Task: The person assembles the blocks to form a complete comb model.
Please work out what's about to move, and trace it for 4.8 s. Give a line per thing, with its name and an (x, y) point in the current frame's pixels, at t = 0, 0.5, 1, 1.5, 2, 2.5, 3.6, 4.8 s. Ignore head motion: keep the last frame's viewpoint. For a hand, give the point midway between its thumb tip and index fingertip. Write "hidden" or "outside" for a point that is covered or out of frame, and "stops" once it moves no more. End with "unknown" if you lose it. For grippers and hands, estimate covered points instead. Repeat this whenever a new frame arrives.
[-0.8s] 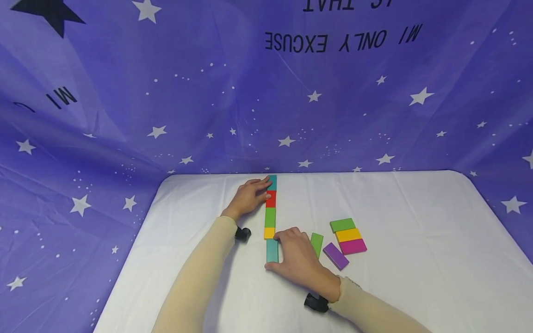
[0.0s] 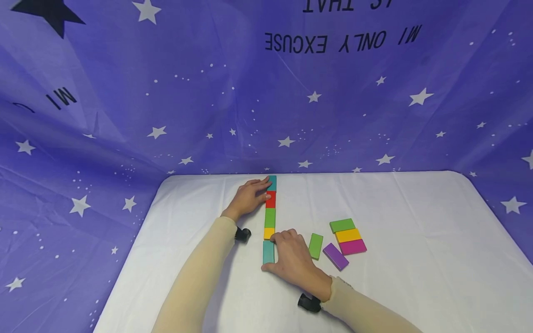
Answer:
right hand: (265, 256) (266, 254) (265, 253) (273, 241) (293, 234) (312, 238) (312, 247) (309, 248)

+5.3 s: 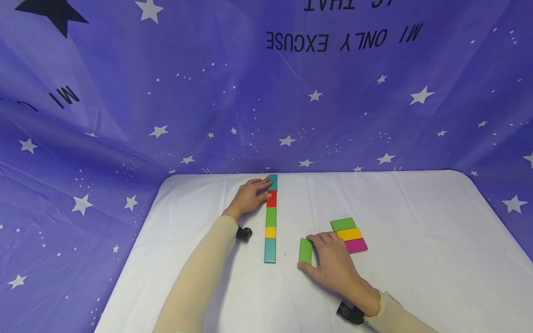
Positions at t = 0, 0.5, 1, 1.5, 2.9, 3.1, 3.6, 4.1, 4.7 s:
green rectangular block: (306, 251) (294, 258) (278, 268) (270, 277) stops
right hand: (302, 252) (290, 261) (274, 271) (266, 280) (267, 283) (267, 282) (268, 281) (273, 267) (308, 230)

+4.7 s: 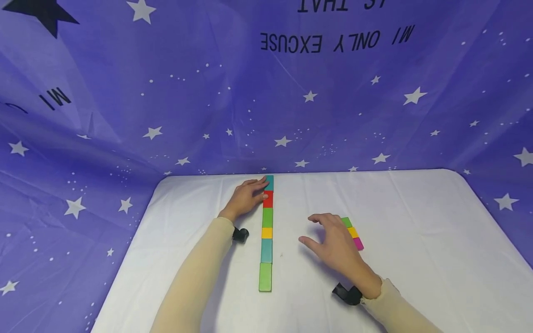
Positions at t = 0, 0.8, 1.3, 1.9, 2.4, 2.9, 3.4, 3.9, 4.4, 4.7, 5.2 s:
green rectangular block: (346, 221) (346, 221) (338, 223) (336, 219) (336, 219) (336, 218) (336, 217) (335, 208) (326, 196) (317, 194) (301, 188)
right hand: (304, 231) (335, 220) (338, 223) (337, 219) (342, 219) (342, 220) (342, 219) (342, 210) (332, 198) (322, 196) (305, 189)

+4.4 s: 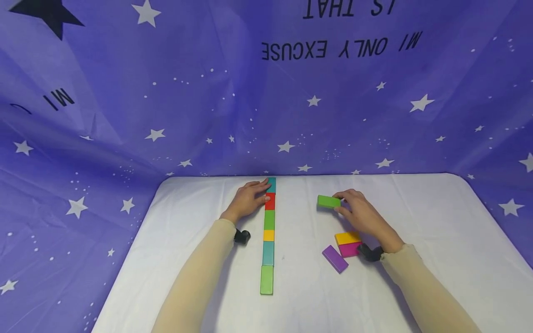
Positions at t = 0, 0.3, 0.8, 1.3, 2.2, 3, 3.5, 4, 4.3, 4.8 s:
green rectangular block: (329, 202) (319, 199) (304, 193) (292, 189) (285, 182) stops
right hand: (335, 204) (324, 201) (308, 194) (296, 189) (289, 182) (290, 183) (303, 189) (317, 202) (327, 219) (336, 246)

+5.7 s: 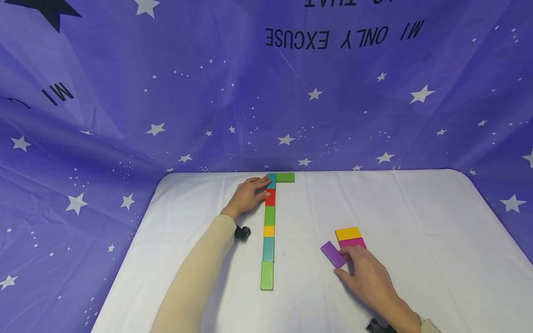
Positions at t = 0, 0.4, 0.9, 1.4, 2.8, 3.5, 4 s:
purple rectangular block: (333, 254) (329, 256) (327, 259) (325, 249) (309, 207) (297, 195) (292, 191)
right hand: (339, 264) (336, 264) (334, 265) (331, 254) (314, 211) (301, 197) (296, 192)

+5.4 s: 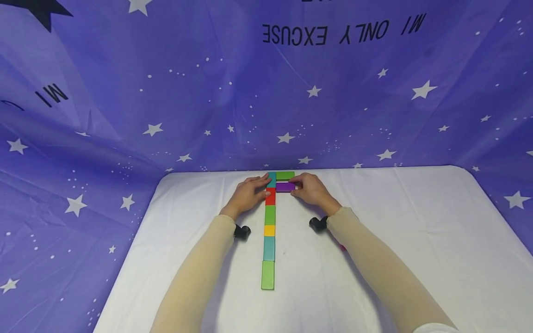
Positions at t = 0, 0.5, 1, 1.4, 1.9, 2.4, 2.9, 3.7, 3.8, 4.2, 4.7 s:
right hand: (289, 188) (289, 188) (297, 187) (314, 190) (335, 205) (351, 222) (354, 230) stops

